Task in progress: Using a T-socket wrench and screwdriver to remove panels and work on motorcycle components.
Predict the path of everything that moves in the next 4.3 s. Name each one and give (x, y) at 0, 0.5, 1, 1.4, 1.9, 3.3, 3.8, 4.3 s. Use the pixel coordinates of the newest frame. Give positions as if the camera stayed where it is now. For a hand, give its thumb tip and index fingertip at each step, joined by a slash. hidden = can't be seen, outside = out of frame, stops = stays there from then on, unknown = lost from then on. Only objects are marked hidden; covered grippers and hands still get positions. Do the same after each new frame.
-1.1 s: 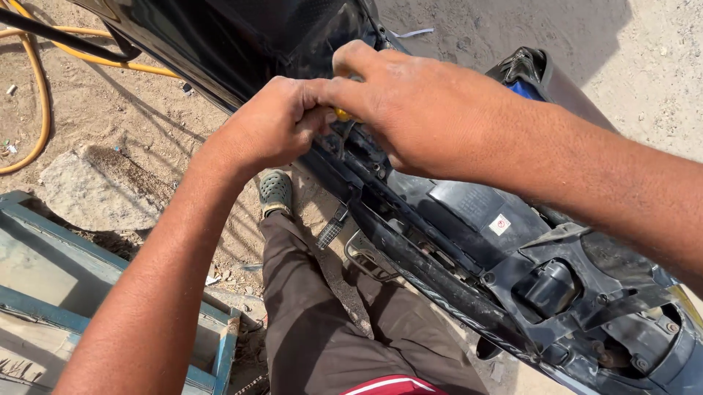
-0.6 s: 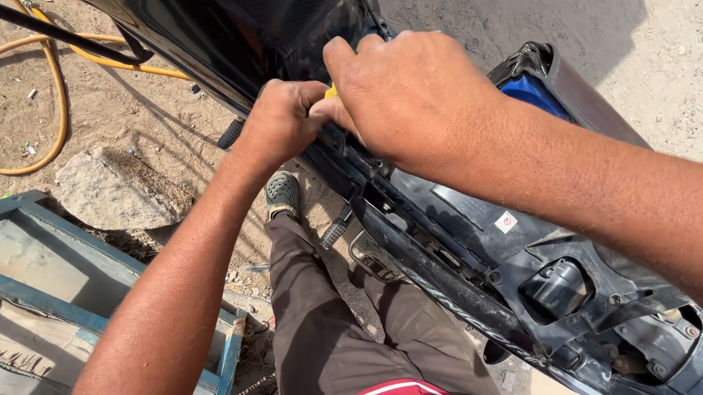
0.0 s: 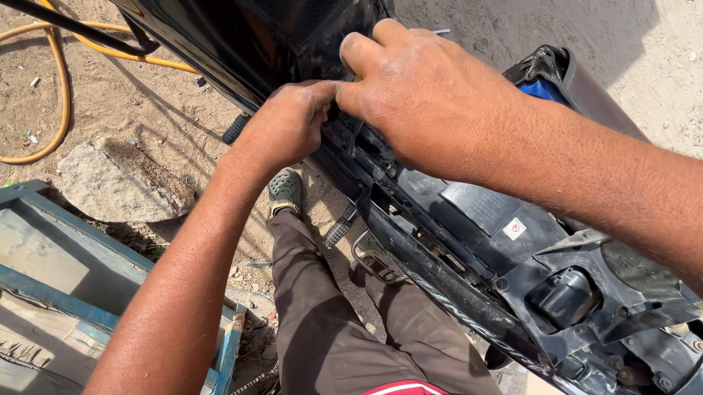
yellow-handled screwdriver: hidden hidden hidden (373, 84) (389, 99) (416, 115) (412, 168) (416, 127)
left hand: (332, 109)/(345, 99) (354, 165)/(315, 130) (352, 120)/(358, 118) (347, 172)/(318, 132) (354, 135)/(333, 128) (351, 139)/(337, 129) (346, 141)/(326, 124) (346, 143)/(332, 122)
right hand: (383, 106)/(353, 87) (396, 110)/(372, 92) (380, 129)/(358, 107) (412, 117)/(389, 102) (418, 141)/(397, 114) (439, 130)/(425, 108) (412, 197)/(405, 167) (427, 136)/(416, 118)

